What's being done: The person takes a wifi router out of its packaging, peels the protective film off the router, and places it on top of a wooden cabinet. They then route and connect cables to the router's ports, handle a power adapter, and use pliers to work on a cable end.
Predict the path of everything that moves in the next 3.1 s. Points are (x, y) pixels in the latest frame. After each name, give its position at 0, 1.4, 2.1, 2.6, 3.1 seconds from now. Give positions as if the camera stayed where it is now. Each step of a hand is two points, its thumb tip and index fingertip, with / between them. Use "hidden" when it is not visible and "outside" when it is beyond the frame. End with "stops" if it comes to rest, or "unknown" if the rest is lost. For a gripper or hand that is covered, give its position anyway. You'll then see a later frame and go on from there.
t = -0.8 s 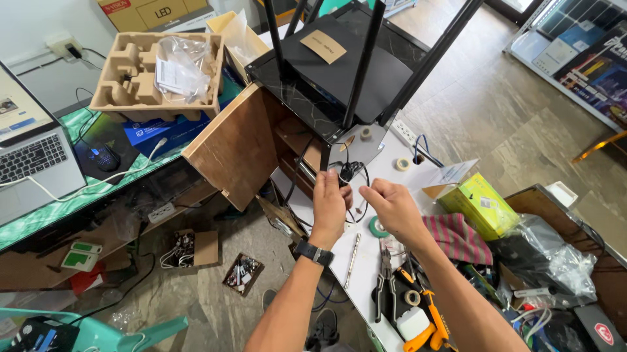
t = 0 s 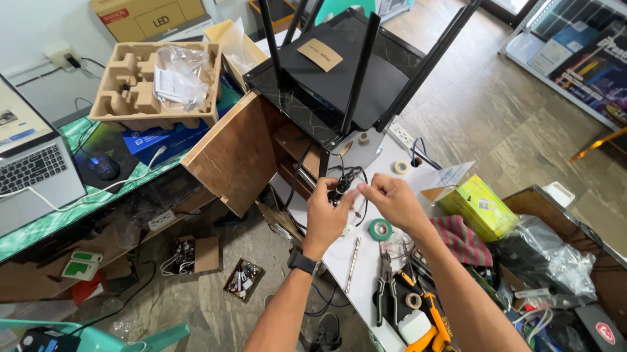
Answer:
bundled black cable: (343, 184) (350, 190) stops
black-handled pliers: (386, 282) (393, 285) (376, 242) (373, 231) (375, 226)
left hand: (353, 188)/(339, 184) (344, 197)/(352, 188) (346, 196)/(356, 194) (349, 194)/(360, 191) (351, 195)/(361, 191)
right hand: (363, 188)/(384, 201) (381, 301)/(404, 293) (364, 254)/(370, 254) (357, 238)/(367, 236) (361, 228)/(368, 233)

